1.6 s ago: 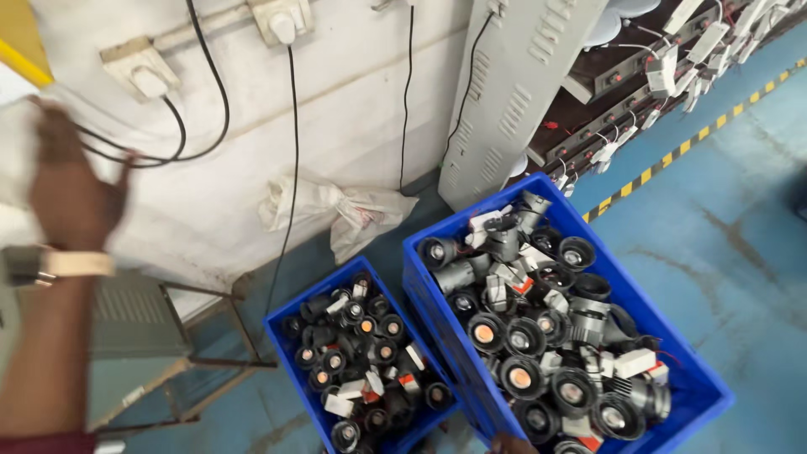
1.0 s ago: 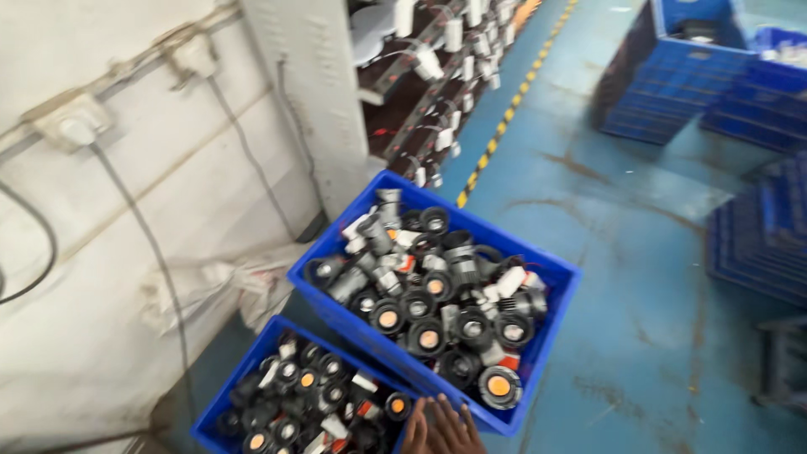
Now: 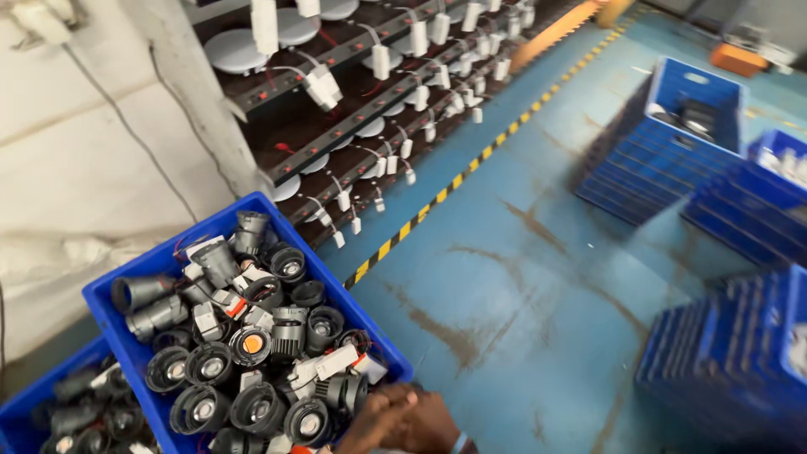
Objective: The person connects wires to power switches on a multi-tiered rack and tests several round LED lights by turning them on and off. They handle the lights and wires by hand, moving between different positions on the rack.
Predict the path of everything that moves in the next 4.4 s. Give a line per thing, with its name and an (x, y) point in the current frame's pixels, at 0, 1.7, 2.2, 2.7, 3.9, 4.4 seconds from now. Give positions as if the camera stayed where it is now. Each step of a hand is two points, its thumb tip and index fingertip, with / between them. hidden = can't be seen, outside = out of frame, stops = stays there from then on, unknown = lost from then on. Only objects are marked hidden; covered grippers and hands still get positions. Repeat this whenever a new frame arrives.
left hand: (413, 392)/(420, 404) (118, 20)/(111, 33) (114, 17)/(92, 26) (105, 71)/(96, 68) (304, 52)/(316, 40) outside

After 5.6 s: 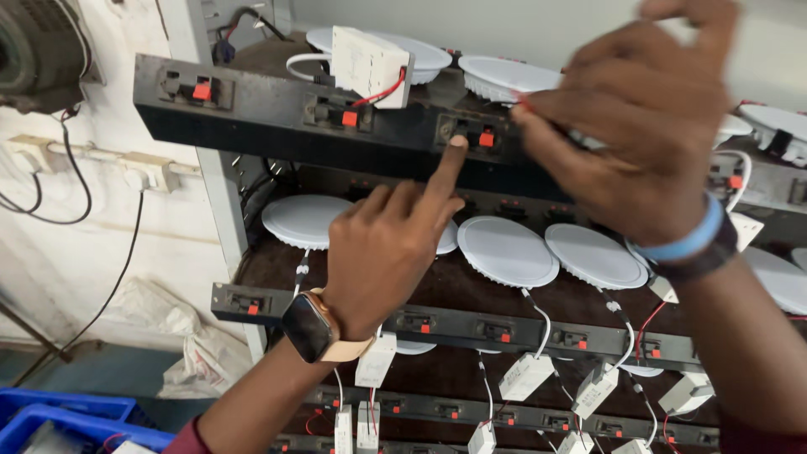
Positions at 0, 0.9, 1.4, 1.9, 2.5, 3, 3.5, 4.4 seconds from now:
large white LED driver box with red and black wires: hidden hidden (562, 167) (571, 188) (568, 194) (566, 192) (567, 191) (591, 190)
left hand: (457, 201)/(457, 140) (431, 198)/(464, 143) (432, 192)/(473, 143) (439, 201)/(493, 146) (446, 204)/(494, 151) (445, 203)/(488, 152) (443, 199)/(489, 148) (573, 312)/(586, 294)
right hand: (536, 119)/(544, 120) (498, 133)/(508, 131) (509, 126)/(522, 101) (528, 146)/(531, 130) (516, 144)/(528, 133) (517, 142)/(523, 130) (515, 136)/(519, 126) (656, 334)/(630, 310)

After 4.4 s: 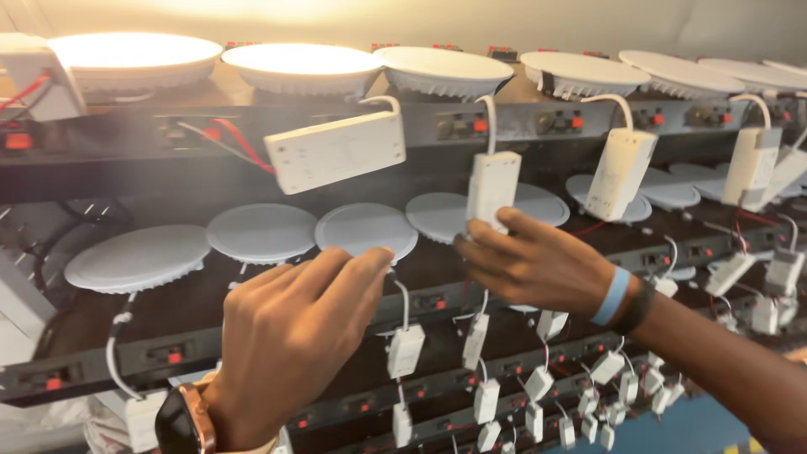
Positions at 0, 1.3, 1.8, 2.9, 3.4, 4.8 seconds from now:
white LED driver box with red and black wires: (493, 189) (602, 170) (539, 80) hidden hidden hidden
left hand: (376, 276)/(374, 256) (490, 195)/(494, 180) (424, 188)/(457, 131) (403, 289)/(430, 215) (461, 204)/(459, 132) (426, 225)/(450, 137)
right hand: (498, 271)/(473, 256) (537, 152)/(542, 146) (497, 79)/(498, 65) (472, 114)/(473, 96) (471, 117)/(473, 99) (480, 108)/(473, 99)

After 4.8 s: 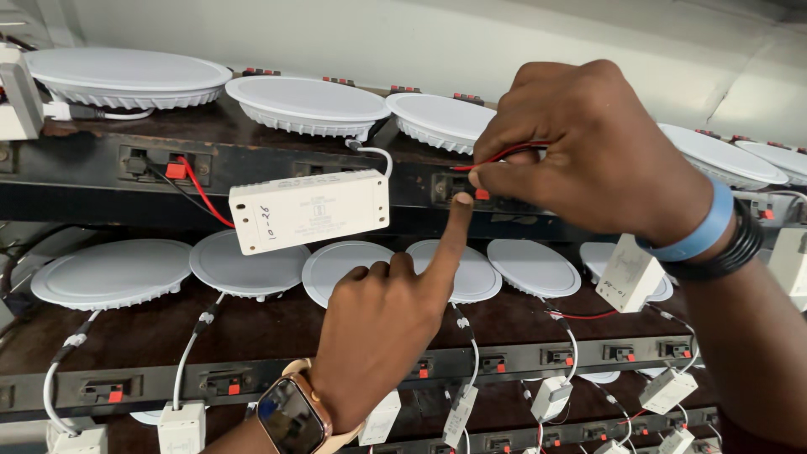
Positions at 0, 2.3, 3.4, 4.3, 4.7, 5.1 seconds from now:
white LED driver box with red and black wires: hidden (627, 104) hidden (653, 180) (636, 179) (641, 176)
left hand: (417, 285)/(454, 198) (588, 304)/(588, 236) (557, 272)/(553, 212) (561, 284)/(582, 212) (539, 283)/(577, 210) (534, 284)/(576, 212)
right hand: (488, 173)/(482, 163) (609, 73)/(612, 71) (589, 192)/(603, 172) (639, 148)/(647, 126) (639, 185)/(636, 172) (625, 193)/(621, 179)

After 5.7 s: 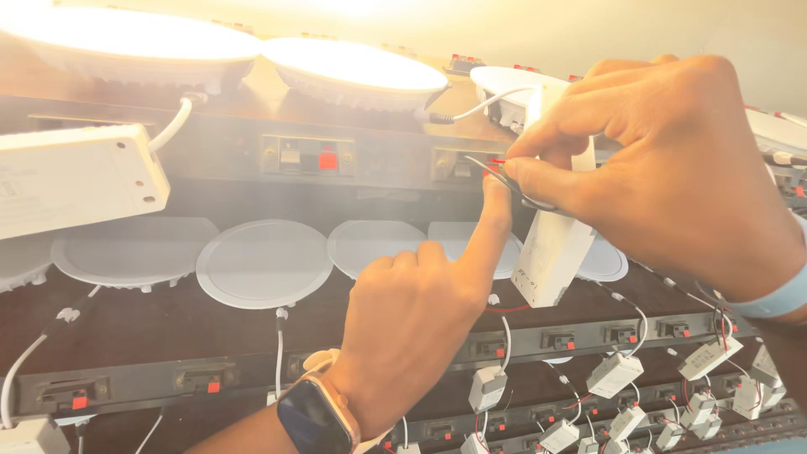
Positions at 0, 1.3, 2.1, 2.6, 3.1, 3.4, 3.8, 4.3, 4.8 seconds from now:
white LED driver box with red and black wires: (555, 131) (475, 161) (423, 104) (396, 74) (475, 92) stops
white LED driver box with red and black wires: (552, 256) (736, 182) (669, 125) (673, 136) hidden hidden hidden hidden hidden
left hand: (446, 273)/(492, 180) (517, 116)/(466, 68) unknown
right hand: (525, 167)/(524, 158) (703, 227)/(678, 227) (689, 92)/(677, 89) (686, 113)/(677, 97) (657, 130)/(664, 121) (667, 146)/(671, 132) (709, 142)/(713, 125) (644, 153)/(653, 142) (615, 169)/(628, 159)

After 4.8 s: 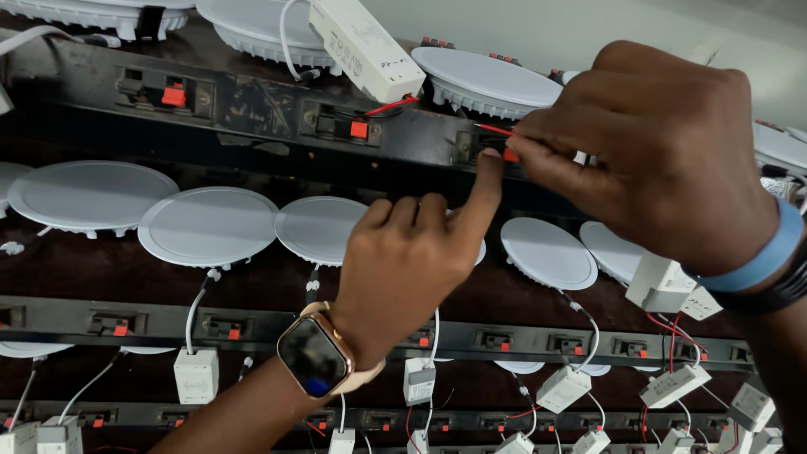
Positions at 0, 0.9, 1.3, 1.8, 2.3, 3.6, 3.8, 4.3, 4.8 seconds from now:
white LED driver box with red and black wires: hidden hidden (621, 133) (614, 138) (615, 140) (563, 173) (583, 161) (608, 131) (608, 131)
left hand: (460, 203)/(483, 151) (504, 250)/(504, 163) (462, 248)/(506, 159) (475, 237)/(513, 158) (478, 236)/(513, 158) (512, 253)/(519, 162) (504, 261)/(515, 164) (523, 313)/(537, 209) (580, 351)/(579, 248)
right hand: (521, 148)/(534, 137) (543, 99)/(550, 73) (557, 138)/(555, 126) (552, 145)/(552, 131) (554, 143)/(548, 126) (544, 144)/(544, 142) (569, 133)/(567, 120) (727, 317)/(675, 275) (660, 345)/(626, 313)

